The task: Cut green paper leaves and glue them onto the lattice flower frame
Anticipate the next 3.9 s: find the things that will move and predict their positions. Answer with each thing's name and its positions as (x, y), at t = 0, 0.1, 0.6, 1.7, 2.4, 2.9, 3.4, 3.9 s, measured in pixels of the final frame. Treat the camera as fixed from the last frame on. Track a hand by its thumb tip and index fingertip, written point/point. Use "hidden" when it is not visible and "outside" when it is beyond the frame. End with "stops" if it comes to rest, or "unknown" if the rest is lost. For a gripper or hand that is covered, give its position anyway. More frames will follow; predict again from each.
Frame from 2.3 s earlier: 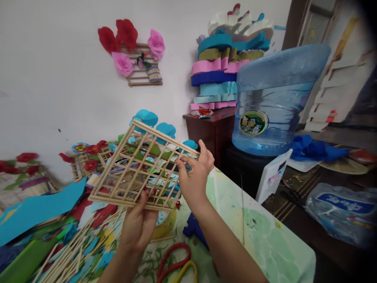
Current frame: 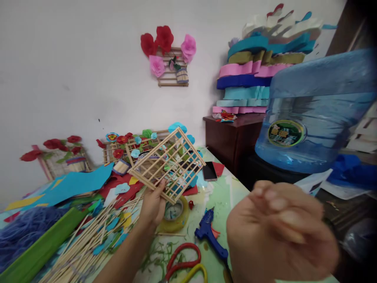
wooden lattice frame with blue flowers: (168, 165) (176, 168) (186, 170) (118, 150) (122, 149) (121, 146) (122, 146) (136, 154)
smartphone with light edges: (210, 171) (210, 171) hidden (205, 165) (203, 161) (204, 164) (203, 164) (200, 169)
left hand: (167, 178)/(163, 178) (175, 183)/(171, 181) (183, 190)/(181, 181) (120, 168)/(117, 167) (127, 170)/(123, 168) (125, 168)/(125, 165) (125, 168)/(123, 165) (137, 170)/(134, 168)
right hand: (273, 202)/(259, 205) (195, 186)/(190, 187) (186, 170)/(182, 166) (201, 167)/(205, 165) (202, 168)/(209, 164) (201, 171)/(210, 165) (200, 173)/(206, 165) (194, 162)/(200, 158)

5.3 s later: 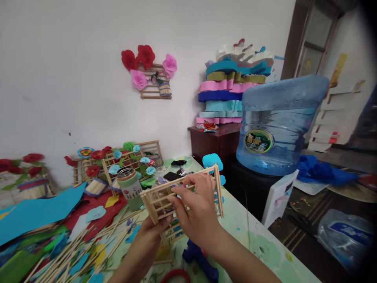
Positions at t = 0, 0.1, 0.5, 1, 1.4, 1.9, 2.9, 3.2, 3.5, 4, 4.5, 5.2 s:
wooden lattice frame with blue flowers: (184, 200) (186, 201) (188, 205) (189, 206) (187, 203) (179, 199) (171, 188) (165, 187) (163, 184) (164, 182) (189, 163) (176, 170)
left hand: (173, 214)/(172, 206) (175, 216)/(173, 206) (177, 218)/(177, 209) (177, 219)/(179, 205) (176, 216)/(178, 206) (170, 210)/(171, 203) (165, 205)/(167, 197) (161, 202)/(162, 196) (151, 204)/(149, 198) (148, 207)/(156, 202) (140, 203)/(139, 200) (160, 207)/(167, 201)
right hand: (175, 194)/(172, 192) (174, 195)/(171, 195) (174, 197)/(166, 198) (165, 203)/(159, 201) (167, 202)/(160, 201) (174, 197)/(168, 203) (164, 201)/(160, 205) (164, 201)/(162, 205) (177, 189)/(170, 181) (183, 177)/(181, 186) (205, 165)/(201, 167) (198, 167)/(193, 170)

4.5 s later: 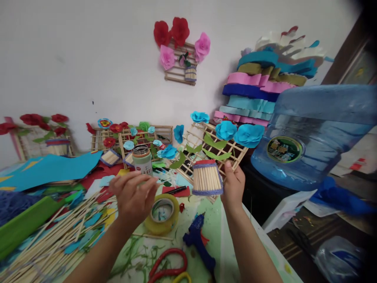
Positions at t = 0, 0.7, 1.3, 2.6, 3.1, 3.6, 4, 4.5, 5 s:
wooden lattice frame with blue flowers: (209, 156) (196, 160) (200, 149) (173, 152) (164, 149) (171, 153) (166, 154) (173, 157) (176, 157)
left hand: (157, 183)/(158, 180) (177, 192)/(182, 188) (163, 180)/(162, 182) (160, 172)/(162, 169) (155, 170)/(156, 168) (160, 173)/(159, 169) (152, 172)/(158, 164) (157, 175)/(162, 168) (162, 175)/(164, 172)
right hand: (227, 162)/(221, 162) (220, 162)/(212, 164) (223, 162)/(214, 162) (190, 171)/(182, 174) (177, 180)/(183, 198) (193, 174)/(191, 185) (197, 170)/(195, 180) (210, 165)/(209, 168) (203, 168)/(200, 169)

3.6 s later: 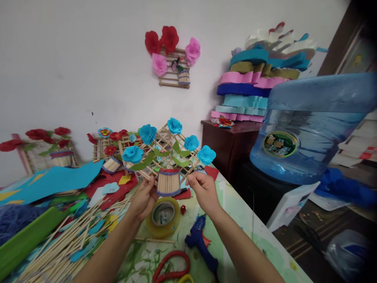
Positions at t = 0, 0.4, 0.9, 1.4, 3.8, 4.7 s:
wooden lattice frame with blue flowers: (167, 156) (163, 157) (169, 160) (172, 160) (175, 170) (134, 155)
left hand: (157, 176)/(156, 173) (150, 176)/(155, 168) (155, 179)/(159, 171) (159, 178)/(161, 176) (164, 188)/(168, 179) (120, 171)/(125, 171)
right hand: (188, 175)/(187, 186) (192, 171)/(191, 181) (204, 165)/(204, 168) (198, 169)/(196, 170) (209, 160)/(211, 174) (209, 162)/(211, 165)

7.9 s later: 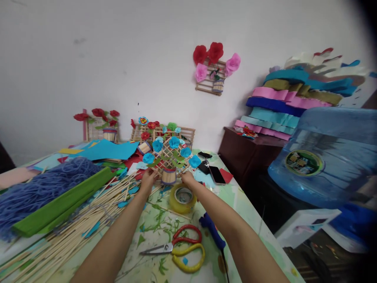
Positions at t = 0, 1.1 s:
right hand: (178, 171)/(179, 170) (182, 223)/(185, 219)

